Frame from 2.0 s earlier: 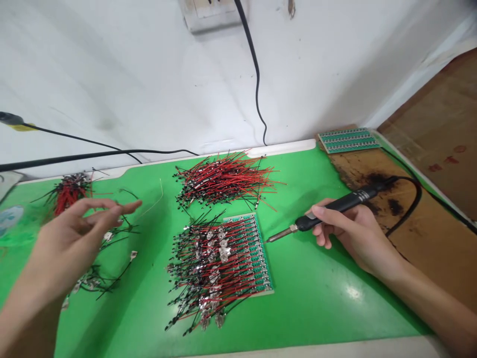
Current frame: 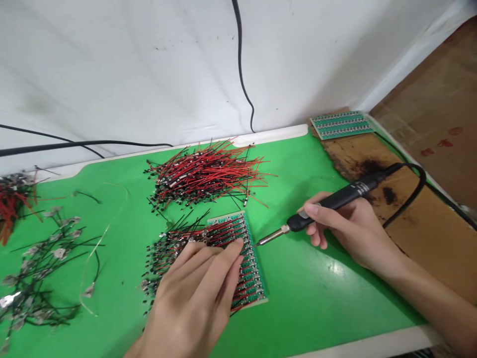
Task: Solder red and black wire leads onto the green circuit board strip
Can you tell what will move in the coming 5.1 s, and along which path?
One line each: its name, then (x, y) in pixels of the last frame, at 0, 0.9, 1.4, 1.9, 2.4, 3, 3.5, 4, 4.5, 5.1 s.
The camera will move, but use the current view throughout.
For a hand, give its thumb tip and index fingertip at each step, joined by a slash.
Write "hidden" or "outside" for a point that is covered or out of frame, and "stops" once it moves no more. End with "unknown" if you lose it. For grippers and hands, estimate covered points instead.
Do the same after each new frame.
black wire lead with metal tab: hidden hidden hidden hidden hidden hidden hidden hidden (162, 222) (196, 264)
left hand: (231, 260)/(247, 248) (230, 259)/(242, 249) (232, 259)/(244, 249) (232, 259)/(246, 248) (232, 263)/(246, 253) (235, 261)/(247, 250) (232, 260)/(247, 250) (151, 228)/(175, 220) (145, 231)/(163, 225) (192, 267)/(199, 257)
right hand: (301, 210)/(302, 220) (301, 213)/(303, 221) (300, 210)/(302, 219) (297, 210)/(304, 222) (297, 211)/(305, 224) (302, 208)/(307, 222) (303, 207)/(307, 222) (305, 207)/(306, 221) (306, 208)/(308, 224) (309, 210)/(312, 227)

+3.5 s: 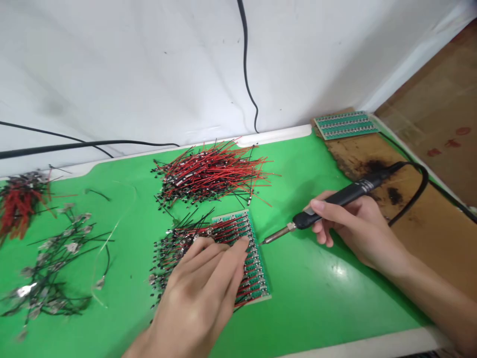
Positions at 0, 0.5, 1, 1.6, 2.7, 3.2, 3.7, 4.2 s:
black wire lead with metal tab: hidden hidden (170, 218) (202, 259) (225, 284) (218, 285) (233, 273) (222, 284)
left hand: (236, 256)/(252, 246) (159, 224)/(181, 217) (154, 226)/(171, 221) (198, 262)/(205, 252) (225, 280)/(231, 272) (227, 273)/(234, 263) (229, 275)/(244, 270) (233, 270)/(242, 262)

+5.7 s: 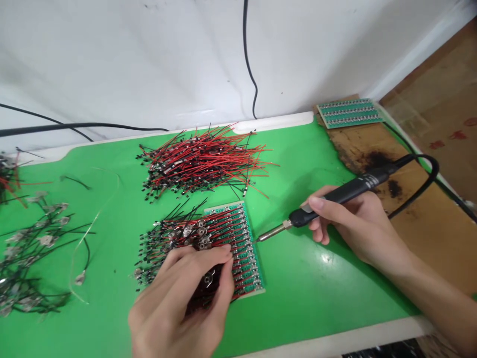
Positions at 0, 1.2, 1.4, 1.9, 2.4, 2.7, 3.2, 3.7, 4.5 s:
black soldering iron: (329, 200) (329, 200) (329, 200) (332, 201) (335, 200) (339, 199) (347, 201) (342, 204) (349, 210)
black wire lead with metal tab: (87, 264) (87, 264) (87, 264) (87, 264) (87, 264) (87, 264) (87, 264) (74, 246) (73, 249)
left hand: (223, 263)/(229, 260) (224, 259)/(230, 256) (223, 260)/(232, 259) (223, 260)/(232, 260) (225, 258)/(235, 258) (226, 267)/(238, 260) (57, 252)/(58, 250) (80, 233)/(82, 236) (73, 248)/(79, 244)
right hand: (305, 204)/(305, 214) (303, 205)/(306, 215) (304, 205)/(306, 215) (307, 205)/(306, 217) (310, 205)/(310, 213) (315, 201)/(314, 215) (323, 202)/(319, 219) (323, 208)/(318, 221) (322, 213)/(319, 221)

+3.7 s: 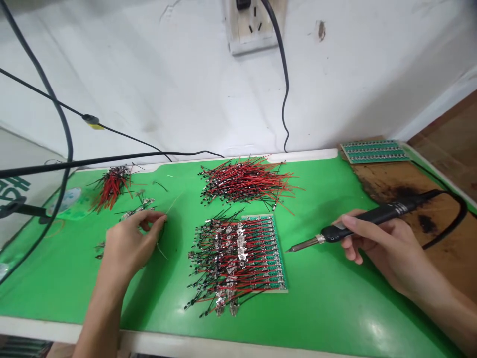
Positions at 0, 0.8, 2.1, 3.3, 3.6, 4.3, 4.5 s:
black soldering iron: (359, 221) (365, 226) (363, 224) (368, 234) (365, 233) stops
black wire lead with metal tab: (159, 225) (161, 225) (147, 236) (269, 259) (269, 259) hidden hidden
left hand: (164, 217)/(161, 220) (164, 223)/(161, 224) (138, 243)/(144, 242) (261, 262)/(273, 263) (260, 261)/(271, 263) (255, 267)/(265, 258) (255, 269)/(265, 259)
right hand: (340, 221)/(340, 236) (339, 224)/(341, 236) (341, 227)/(342, 239) (343, 232)/(339, 244) (340, 231)/(337, 241) stops

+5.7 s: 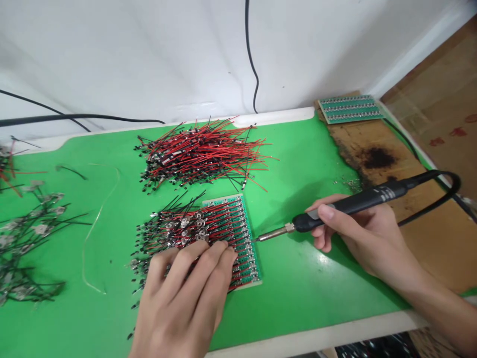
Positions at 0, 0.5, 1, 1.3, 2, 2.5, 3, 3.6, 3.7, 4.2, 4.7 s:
black soldering iron: (339, 209) (338, 209) (338, 209) (338, 209) (344, 209) (345, 208) (349, 208) (351, 211) (351, 211) (350, 207) (349, 208)
green circuit board with red and black leads: (233, 238) (233, 238) (233, 238) (233, 238) (232, 237) (230, 236) (230, 238) (225, 231) stops
black wire lead with metal tab: hidden hidden hidden hidden hidden hidden hidden hidden hidden (27, 216) outside
left hand: (215, 270)/(232, 257) (216, 270)/(233, 257) (216, 270)/(234, 256) (217, 274)/(235, 257) (221, 271)/(235, 256) (226, 267)/(237, 255) (241, 283)/(235, 258) (65, 242)/(73, 227) (41, 227)/(52, 226) (44, 218)/(39, 218) outside
right hand: (313, 212)/(309, 219) (312, 211)/(309, 218) (313, 210)/(309, 218) (313, 209)/(308, 218) (318, 210)/(312, 218) (318, 208)/(310, 218) (321, 208)/(314, 219) (327, 212)/(317, 217) (324, 214)/(314, 218) (325, 206)/(319, 224) (325, 208)/(318, 221)

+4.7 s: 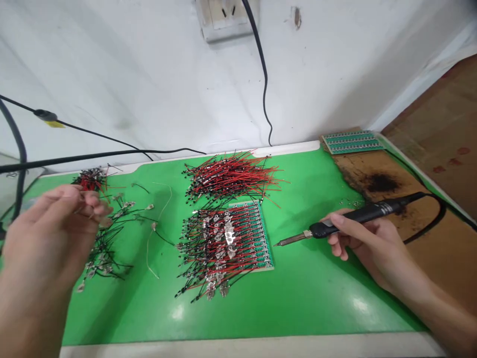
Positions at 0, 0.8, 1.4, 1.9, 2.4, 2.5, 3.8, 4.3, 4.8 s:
black wire lead with metal tab: (103, 207) (243, 228) (237, 235) (234, 244) (232, 259) (232, 258) (235, 251) stops
left hand: (98, 184)/(87, 202) (242, 233)/(250, 217) (237, 235)/(249, 228) (240, 236)/(249, 228) (248, 246)/(252, 245) (249, 246)/(251, 251) (249, 243)/(249, 243) (249, 245)/(248, 248) (250, 243)/(249, 249)
right hand: (327, 219)/(326, 232) (324, 218)/(320, 228) (323, 219)/(320, 231) (322, 216)/(319, 230) (323, 217)/(319, 225) stops

